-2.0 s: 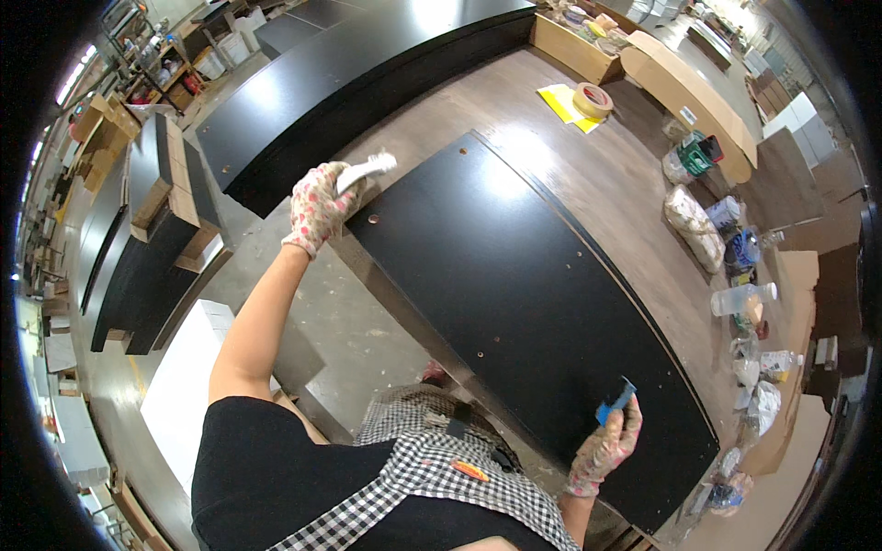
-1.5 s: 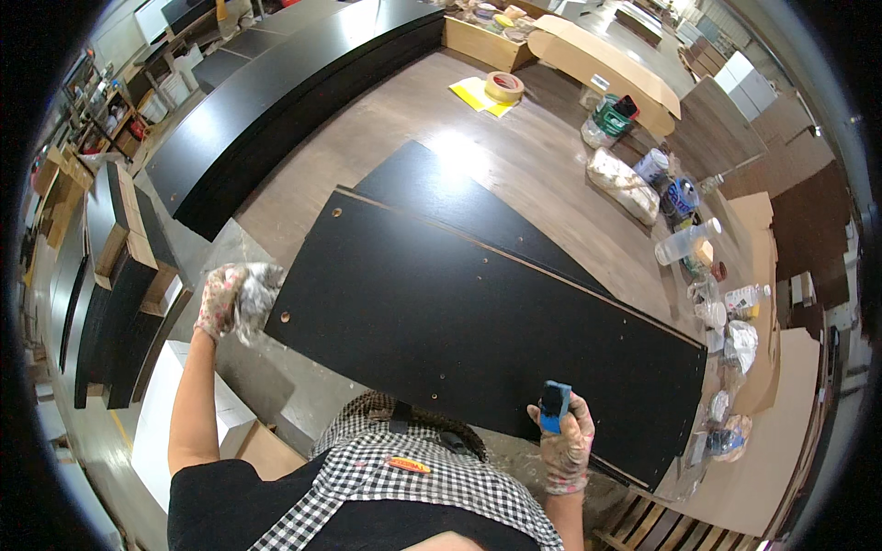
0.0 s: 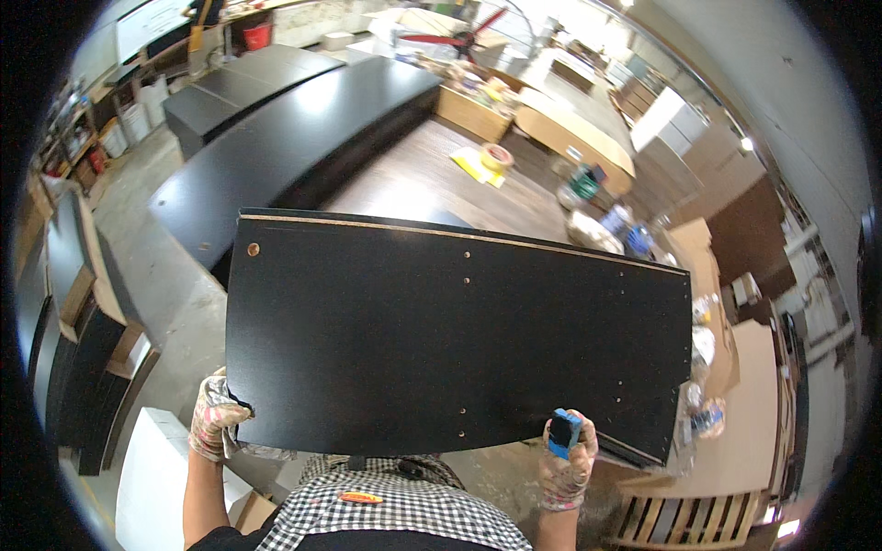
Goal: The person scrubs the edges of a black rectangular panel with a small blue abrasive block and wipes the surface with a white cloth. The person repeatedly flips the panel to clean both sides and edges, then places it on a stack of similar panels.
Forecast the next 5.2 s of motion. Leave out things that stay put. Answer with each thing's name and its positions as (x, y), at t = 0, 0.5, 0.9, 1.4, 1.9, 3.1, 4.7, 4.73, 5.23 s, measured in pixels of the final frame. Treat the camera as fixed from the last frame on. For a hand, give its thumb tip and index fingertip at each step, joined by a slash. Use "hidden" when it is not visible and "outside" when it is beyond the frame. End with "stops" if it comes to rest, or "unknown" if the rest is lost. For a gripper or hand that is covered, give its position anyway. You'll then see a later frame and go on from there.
black rectangular panel: (466, 337) (223, 249) (220, 170) (270, 115) (266, 142) (256, 170) (525, 255) stops
small blue abrasive block: (562, 433) (372, 288) (319, 195) (328, 148) (349, 135) (348, 121) hidden hidden hidden
white cloth: (248, 438) (208, 475) (219, 435) (214, 343) (219, 313) (235, 275) (374, 448) (385, 457) outside
left hand: (244, 415)/(249, 372) (186, 455)/(185, 447) (182, 427)/(183, 423) (196, 314)/(183, 299) (226, 277)/(192, 283) (258, 283)/(227, 274) (362, 425)/(346, 420) (376, 442)/(362, 438) outside
right hand: (576, 451)/(572, 413) (391, 299)/(381, 265) (331, 189)/(324, 180) (335, 143)/(330, 140) (357, 128)/(354, 127) (364, 130)/(353, 119) (503, 352)/(511, 336) (503, 358)/(511, 343) (527, 340)/(523, 327)

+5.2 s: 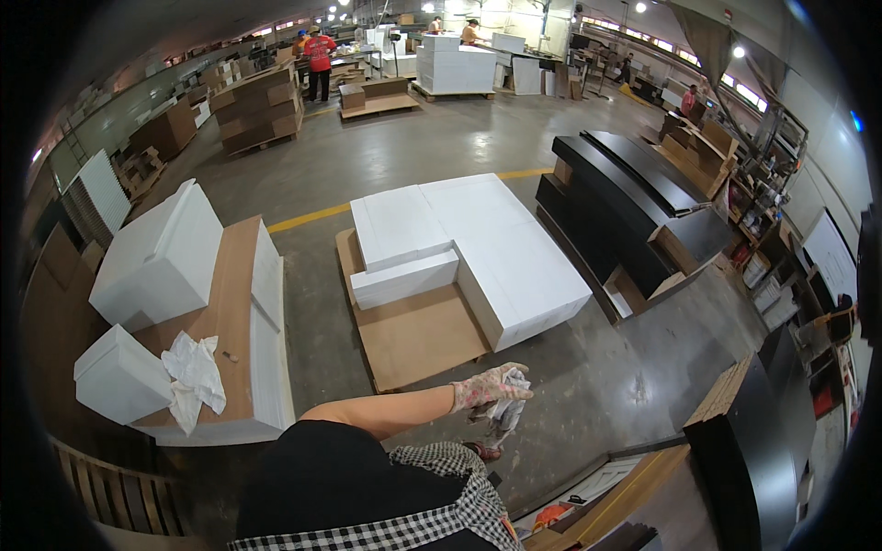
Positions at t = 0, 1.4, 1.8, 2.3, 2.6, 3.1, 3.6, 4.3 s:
white cloth: (504, 406) outside (634, 538) (581, 537) (590, 532) (605, 548) (615, 550) outside
left hand: (531, 398)/(528, 376) outside (638, 540)/(652, 541) (583, 549)/(580, 539) (591, 547)/(587, 537) outside/(604, 549) outside/(618, 548) (626, 550)/(624, 548)

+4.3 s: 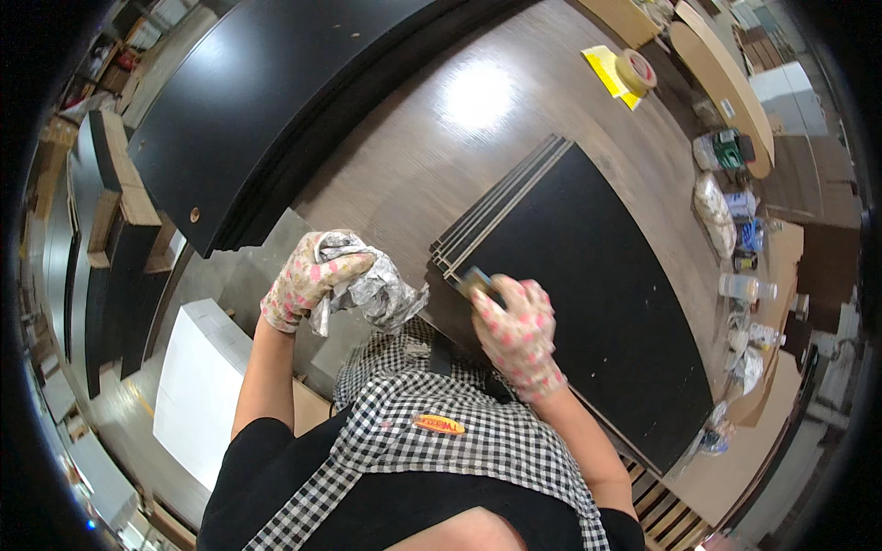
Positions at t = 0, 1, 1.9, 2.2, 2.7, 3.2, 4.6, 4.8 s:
small blue abrasive block: (481, 288) (568, 401) (629, 450) (634, 421) (674, 362) (677, 361) (587, 444) (588, 442)
white cloth: (369, 285) (459, 348) (524, 373) (524, 365) (520, 368) (518, 359) (528, 369) (529, 368)
left hand: (365, 267)/(363, 264) (465, 328)/(456, 319) (543, 370)/(530, 362) (543, 357)/(545, 348) (534, 357)/(537, 350) (535, 348)/(537, 338) (549, 362)/(548, 353) (549, 360)/(548, 352)
right hand: (485, 306)/(477, 294) (562, 417)/(565, 406) (622, 460)/(634, 454) (620, 429)/(639, 424) (661, 373)/(677, 366) (666, 369)/(679, 363) (582, 447)/(600, 445) (578, 445)/(598, 442)

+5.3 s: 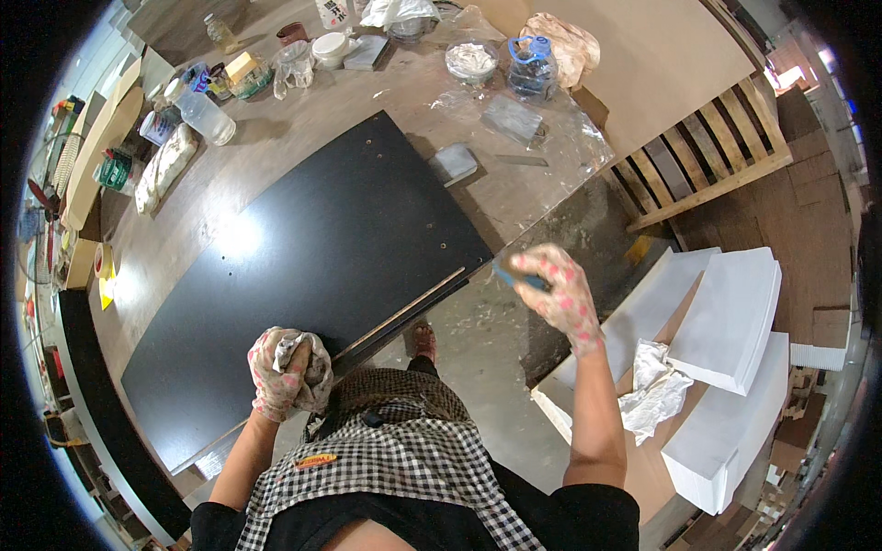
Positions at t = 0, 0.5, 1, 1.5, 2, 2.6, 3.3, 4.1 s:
small blue abrasive block: (515, 273) (449, 312) (472, 280) (422, 312) (353, 359) (232, 446) (176, 485) (227, 440)
white cloth: (306, 368) (305, 368) (322, 393) (276, 456) (280, 484) (262, 495) (247, 503) (234, 494)
left hand: (304, 343)/(297, 338) (303, 344)/(298, 340) (317, 377)/(312, 371) (273, 459)/(266, 449) (280, 488)/(276, 476) (266, 499)/(261, 488) (247, 507)/(247, 499) (233, 496)/(231, 484)
right hand: (514, 287)/(514, 260) (448, 330)/(458, 295) (457, 301)/(480, 265) (412, 322)/(428, 293) (351, 366)/(350, 344) (241, 452)/(223, 438) (188, 493)/(170, 485) (237, 447)/(220, 436)

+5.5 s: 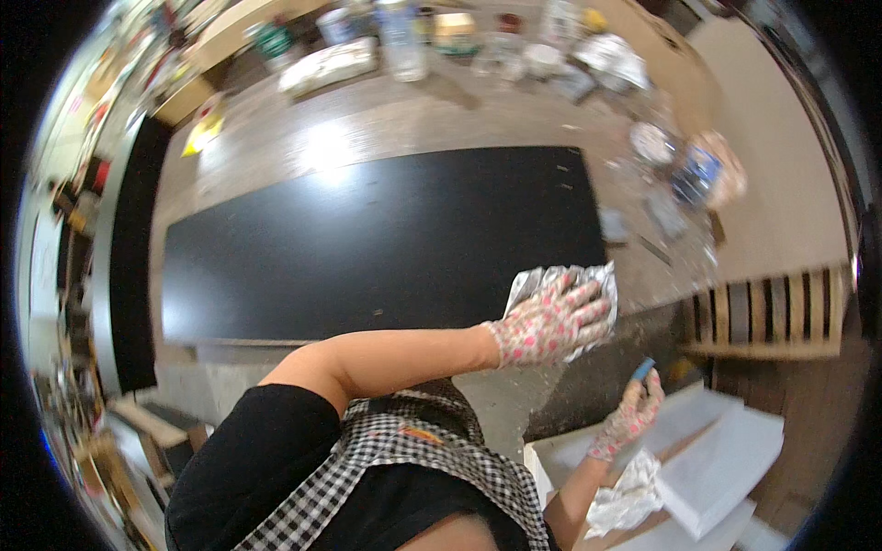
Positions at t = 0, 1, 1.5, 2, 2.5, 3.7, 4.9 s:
black rectangular panel: (358, 248) (358, 248) (358, 248) (358, 248) (358, 248) (390, 309) (385, 304)
small blue abrasive block: (644, 371) (276, 189) (178, 229) (227, 205) (270, 204) (478, 172) (395, 161)
white cloth: (565, 300) (206, 292) (215, 301) (223, 306) (232, 299) (332, 216) (312, 224)
left hand: (573, 345)/(606, 324) (202, 306)/(198, 296) (217, 312)/(213, 294) (220, 317)/(221, 308) (228, 308)/(225, 304) (320, 217)/(315, 207) (299, 226)/(298, 219)
right hand: (633, 382)/(649, 371) (277, 194)/(277, 179) (180, 233)/(176, 221) (230, 209)/(224, 194) (272, 211)/(272, 196) (483, 183)/(483, 164) (396, 165)/(393, 146)

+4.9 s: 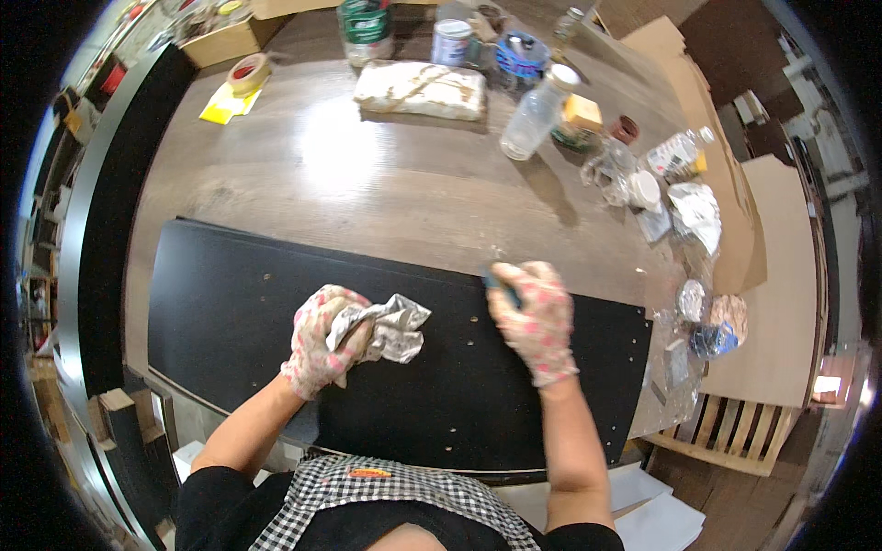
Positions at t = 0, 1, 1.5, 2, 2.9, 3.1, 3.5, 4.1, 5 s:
black rectangular panel: (393, 361) (387, 325) stops
small blue abrasive block: (499, 287) (206, 226) (587, 303) (646, 367) (649, 380) (647, 383) (643, 391) (663, 455) (568, 360)
white cloth: (383, 328) (221, 333) (299, 332) (500, 335) (188, 232) (145, 247) (379, 266) (597, 337) (332, 301)
left hand: (365, 325)/(364, 315) (218, 340)/(210, 338) (284, 322)/(287, 302) (502, 388)/(530, 350) (205, 233)/(200, 217) (137, 222)/(137, 214) (389, 319)/(400, 284) (605, 387)/(628, 361) (325, 334)/(317, 314)
right hand: (497, 290)/(502, 268) (206, 233)/(206, 217) (588, 310)/(589, 293) (639, 379)/(652, 366) (649, 389)/(661, 379) (647, 388)/(660, 380) (641, 400)/(653, 392) (662, 462)/(673, 447) (568, 372)/(590, 342)

